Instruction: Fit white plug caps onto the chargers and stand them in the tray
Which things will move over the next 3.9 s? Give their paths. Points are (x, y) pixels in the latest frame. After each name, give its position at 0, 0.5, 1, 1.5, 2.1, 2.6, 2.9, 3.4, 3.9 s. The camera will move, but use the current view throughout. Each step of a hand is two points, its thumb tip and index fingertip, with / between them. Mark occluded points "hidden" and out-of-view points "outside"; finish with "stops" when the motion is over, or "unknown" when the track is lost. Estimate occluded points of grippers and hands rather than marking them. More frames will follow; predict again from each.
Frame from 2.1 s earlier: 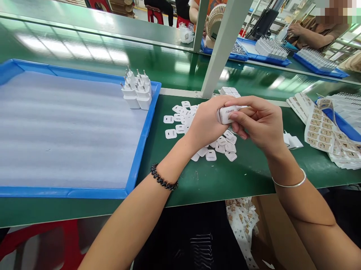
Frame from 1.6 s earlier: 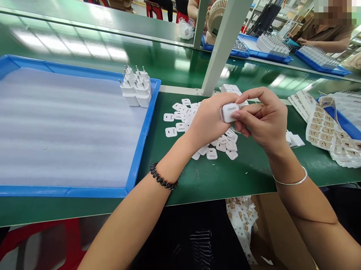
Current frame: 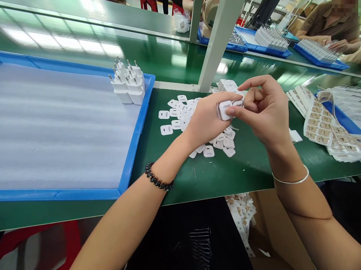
pair of white chargers: (230, 110) (235, 112) (236, 109) (214, 86) (130, 101) (113, 96) (122, 98) stops
white plug cap: (226, 110) (230, 116) (227, 111) (203, 89) hidden hidden hidden hidden hidden
pair of white chargers: (284, 134) (284, 134) (284, 134) (284, 134) (284, 134) (284, 134) (284, 134) (281, 134) (312, 60)
left hand: (240, 112)/(246, 103) (239, 115)/(252, 106) (243, 115)/(253, 101) (227, 96)/(217, 76) (139, 112)/(132, 103) (115, 108)/(120, 80) (237, 109)/(263, 99) (272, 132)/(286, 133) (291, 100)/(306, 45)
right hand: (223, 111)/(241, 94) (224, 106)/(226, 97) (223, 111)/(228, 96) (243, 98)/(229, 84) (214, 117)/(208, 107) (216, 106)/(213, 97) (209, 96)/(211, 85) (212, 102)/(206, 89) unknown

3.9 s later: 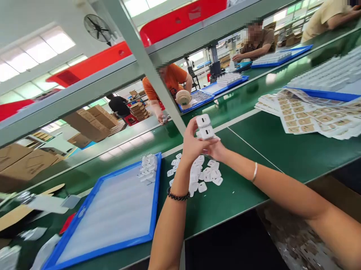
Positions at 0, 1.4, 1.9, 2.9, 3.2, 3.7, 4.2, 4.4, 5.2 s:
pair of white chargers: (205, 127) (169, 157) (178, 158) (183, 158) (183, 160) (182, 159) (185, 162) stops
white plug cap: hidden hidden (214, 163) (197, 143) (194, 146) (197, 140) (194, 156) (194, 157) (193, 159)
left hand: (217, 140)/(204, 118) (179, 154)/(179, 152) (190, 157)/(187, 153) (193, 159)/(189, 151) (193, 161)/(192, 154) (194, 160)/(188, 151) (196, 163)/(192, 154) stops

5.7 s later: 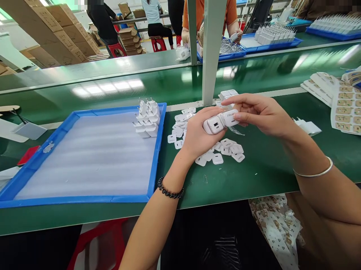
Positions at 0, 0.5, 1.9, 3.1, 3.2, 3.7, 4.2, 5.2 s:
left hand: (226, 129)/(228, 114) (226, 129)/(228, 115) (231, 131)/(234, 121) (230, 134)/(234, 123) (230, 134)/(234, 123) (232, 134)/(234, 122) (233, 133)/(233, 120) (242, 135)/(236, 116)
right hand: (231, 117)/(221, 108) (230, 117)/(230, 114) (228, 122)/(237, 122) (228, 123)/(235, 125) (228, 123)/(235, 124) (229, 121)/(234, 125) (226, 125)/(227, 119) (225, 133)/(230, 117)

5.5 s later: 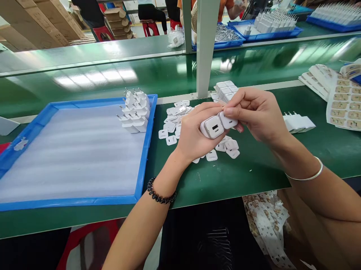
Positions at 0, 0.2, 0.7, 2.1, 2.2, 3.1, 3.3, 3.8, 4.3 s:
pair of white chargers: (219, 123) (220, 122) (212, 114) (211, 115) (211, 116) (215, 119) stops
white plug cap: (228, 119) (230, 118) (222, 109) (217, 107) (217, 107) (220, 110) stops
left hand: (238, 132)/(233, 114) (242, 135)/(235, 115) (237, 125)/(225, 109) (218, 119)/(217, 106) (219, 119)/(216, 106) (217, 121)/(221, 108) (217, 122)/(222, 108) (217, 123)/(224, 107) (222, 123)/(223, 109)
right hand: (220, 116)/(231, 114) (223, 104)/(232, 109) (226, 100)/(227, 102) (214, 120)/(222, 125) (213, 121)/(221, 126) (210, 122)/(229, 132) (210, 123)/(230, 134) (210, 121)/(231, 134) (208, 126)/(233, 135)

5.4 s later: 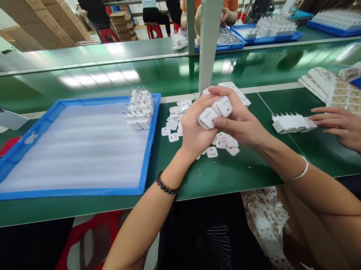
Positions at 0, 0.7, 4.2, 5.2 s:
pair of white chargers: (215, 113) (223, 126) hidden (136, 123)
white plug cap: (223, 106) (233, 122) hidden hidden
white plug cap: (209, 118) (218, 128) hidden hidden
single white charger: (280, 124) (280, 124) (239, 102) (210, 118)
left hand: (225, 117)/(224, 101) (237, 131)/(235, 115) (245, 108)/(231, 91) (232, 120)/(210, 112)
right hand: (210, 120)/(210, 93) (225, 95)/(228, 102) unknown

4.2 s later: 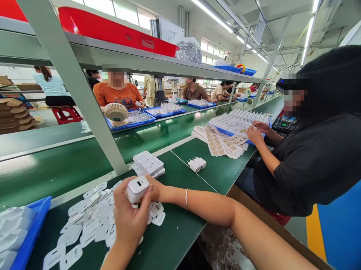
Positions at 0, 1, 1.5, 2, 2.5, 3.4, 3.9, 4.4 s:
single white charger: (137, 190) (123, 214) (112, 212) (115, 210) (113, 210) (118, 209) (123, 212) (123, 211)
white plug cap: hidden (130, 188) (130, 185) (119, 203) (117, 205) (120, 207) (120, 214) (119, 214)
left hand: (149, 188)/(134, 179) (138, 207)/(121, 205) (126, 203)/(116, 204) (118, 211)/(122, 194) (119, 214)/(121, 196) (122, 217)/(125, 197) (127, 222)/(127, 203) (130, 222)/(125, 204)

